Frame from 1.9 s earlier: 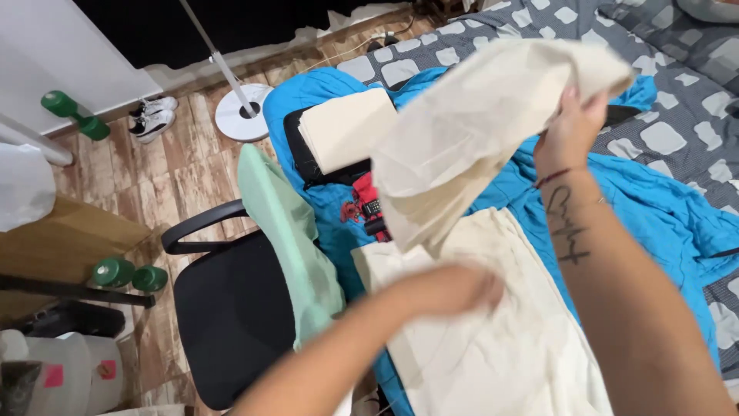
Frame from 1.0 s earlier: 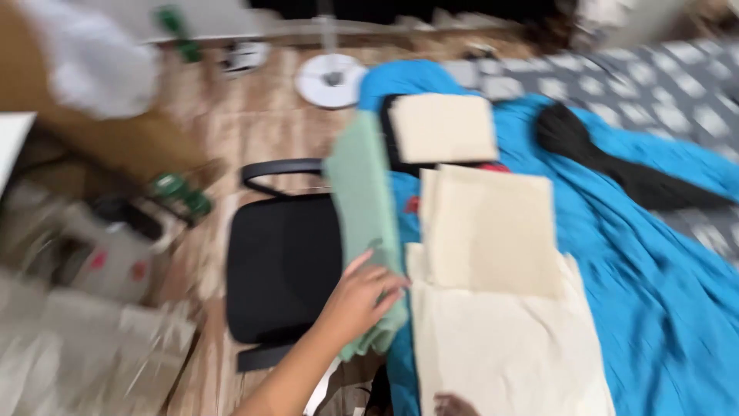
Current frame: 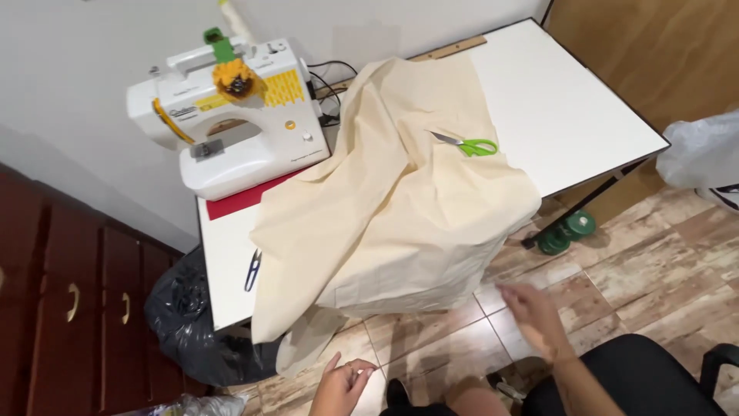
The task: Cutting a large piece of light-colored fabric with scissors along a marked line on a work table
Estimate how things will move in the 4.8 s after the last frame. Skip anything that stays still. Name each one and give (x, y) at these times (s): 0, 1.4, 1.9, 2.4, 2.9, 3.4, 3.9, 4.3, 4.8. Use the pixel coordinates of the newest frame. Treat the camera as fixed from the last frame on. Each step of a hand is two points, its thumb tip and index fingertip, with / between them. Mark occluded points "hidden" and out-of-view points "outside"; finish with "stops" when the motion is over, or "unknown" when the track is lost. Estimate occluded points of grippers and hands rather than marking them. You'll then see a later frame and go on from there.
large cream fabric sheet: (387, 202) (397, 171) (471, 133) outside (485, 118) (474, 107) (479, 93) (482, 106) (486, 119)
green-handled scissors: (464, 144) (495, 111) (579, 2) outside (579, 127) (516, 74) (506, 46) (531, 131) (516, 100)
left hand: (368, 374)/(375, 376) (316, 232)/(317, 237) (306, 184)/(307, 185) outside (468, 188)/(451, 163) (433, 126)/(417, 111) (487, 150)/(476, 126) (463, 137)/(456, 117) (472, 191)/(459, 169)
right hand: (507, 300)/(499, 291) (493, 132)/(504, 123) unknown

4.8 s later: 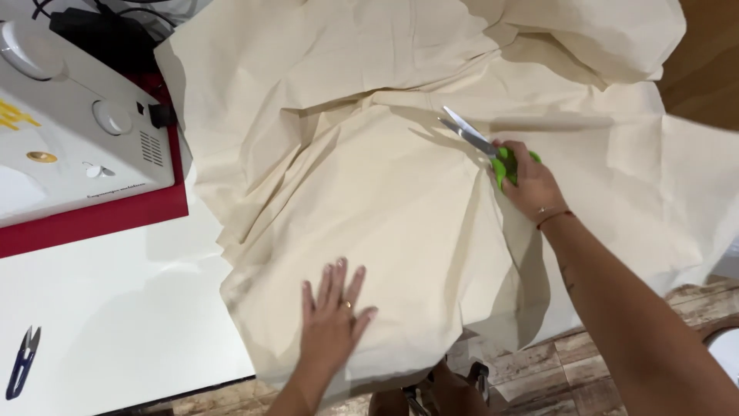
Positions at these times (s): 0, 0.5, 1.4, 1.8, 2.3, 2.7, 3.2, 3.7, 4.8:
large cream fabric sheet: (433, 173) (418, 178) (404, 319) (444, 307) (463, 318) (458, 319) (431, 214) (421, 213) (352, 200)
green-handled scissors: (490, 150) (481, 119) (485, 222) (556, 275) (557, 265) (586, 256) (528, 142) (495, 159) hidden
left hand: (375, 302)/(364, 260) (303, 217)/(296, 191) (287, 343)/(265, 311) (290, 330)/(268, 299) (298, 380)/(268, 349) (300, 349)/(274, 326) (309, 203)/(291, 180) (277, 196)/(254, 176) unknown
right hand: (497, 177)/(500, 144) (486, 142)/(491, 115) (489, 238)/(492, 211) (552, 288)/(560, 257) (560, 281)/(560, 249) (589, 269)/(589, 236) (535, 165)/(538, 131) (502, 176)/(500, 141) outside

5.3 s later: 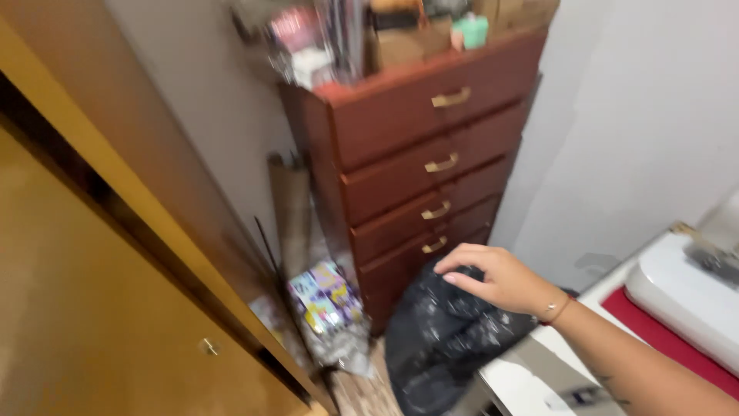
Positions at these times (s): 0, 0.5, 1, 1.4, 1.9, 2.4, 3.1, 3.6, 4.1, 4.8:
black stapler: (395, 20) (395, 20) (427, 11) outside (610, 216) outside hidden hidden hidden hidden
right hand: (449, 273)/(438, 270) (439, 39)/(437, 17) (426, 23)/(422, 9) (437, 8)/(434, 3) (580, 218)/(584, 205) outside unknown

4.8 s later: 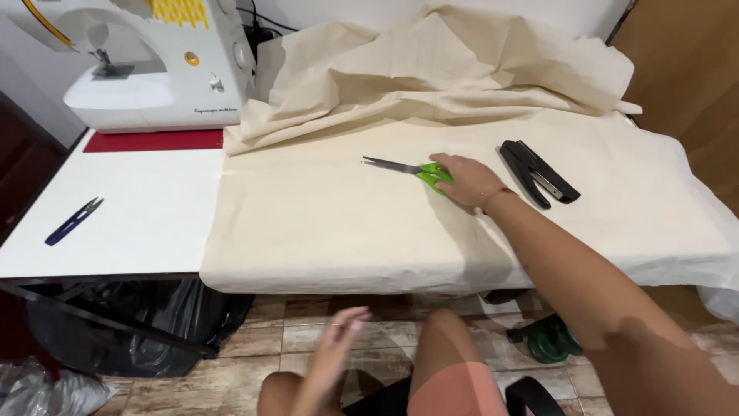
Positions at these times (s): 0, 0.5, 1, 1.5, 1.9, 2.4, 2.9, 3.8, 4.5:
large cream fabric sheet: (439, 150) (439, 150) (438, 180) (444, 186) (445, 185) (445, 181) (448, 180) (445, 180) (441, 181)
green-handled scissors: (418, 171) (508, 215) (522, 415) (507, 367) (510, 372) (507, 359) (503, 341) (500, 311) (495, 307)
left hand: (358, 324)/(362, 306) (444, 300)/(432, 302) (484, 307)/(474, 300) (490, 315)/(484, 312) (491, 317)/(496, 314) (491, 317)/(504, 319) (492, 318)/(502, 310) (478, 326)/(486, 314) (474, 333)/(479, 319)
right hand: (441, 182)/(433, 157) (520, 248)/(503, 220) (493, 399)/(480, 378) (508, 399)/(495, 369) (507, 404)/(497, 374) (504, 391)/(499, 357) (502, 365)/(495, 340) (502, 333)/(491, 313) (493, 330)/(487, 309)

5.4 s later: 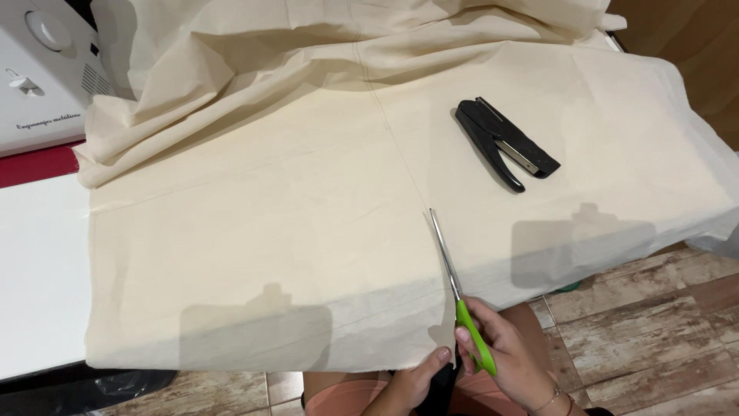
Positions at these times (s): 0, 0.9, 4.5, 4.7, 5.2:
green-handled scissors: (457, 298) (453, 270) (416, 182) stops
left hand: (449, 347)/(465, 355) (451, 345)/(465, 339) unknown
right hand: (456, 331)/(447, 301) (449, 298)/(439, 291) (412, 195)/(405, 201) (410, 198)/(405, 201) (409, 204)/(404, 206)

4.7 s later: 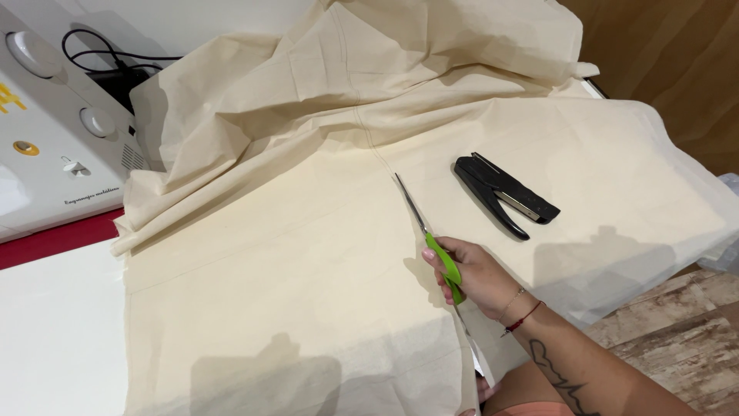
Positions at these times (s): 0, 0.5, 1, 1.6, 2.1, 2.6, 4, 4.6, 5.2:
large cream fabric sheet: hidden hidden (383, 195) (387, 191) (369, 199) (363, 186) (376, 194) stops
green-handled scissors: (427, 233) (425, 237) (539, 215) (523, 215) (580, 236) (552, 190) (511, 375) (517, 392) (461, 354)
black stapler: (505, 194) (505, 194) (505, 194) (513, 225) (554, 264) (528, 200) (542, 200) stops
right hand: (424, 250)/(419, 251) (423, 256)/(418, 256) (519, 264)/(515, 223) (525, 253)/(540, 207) (574, 292)/(576, 234) (544, 232)/(555, 178) outside/(507, 376) (541, 400)/(509, 395) (472, 394)/(452, 360)

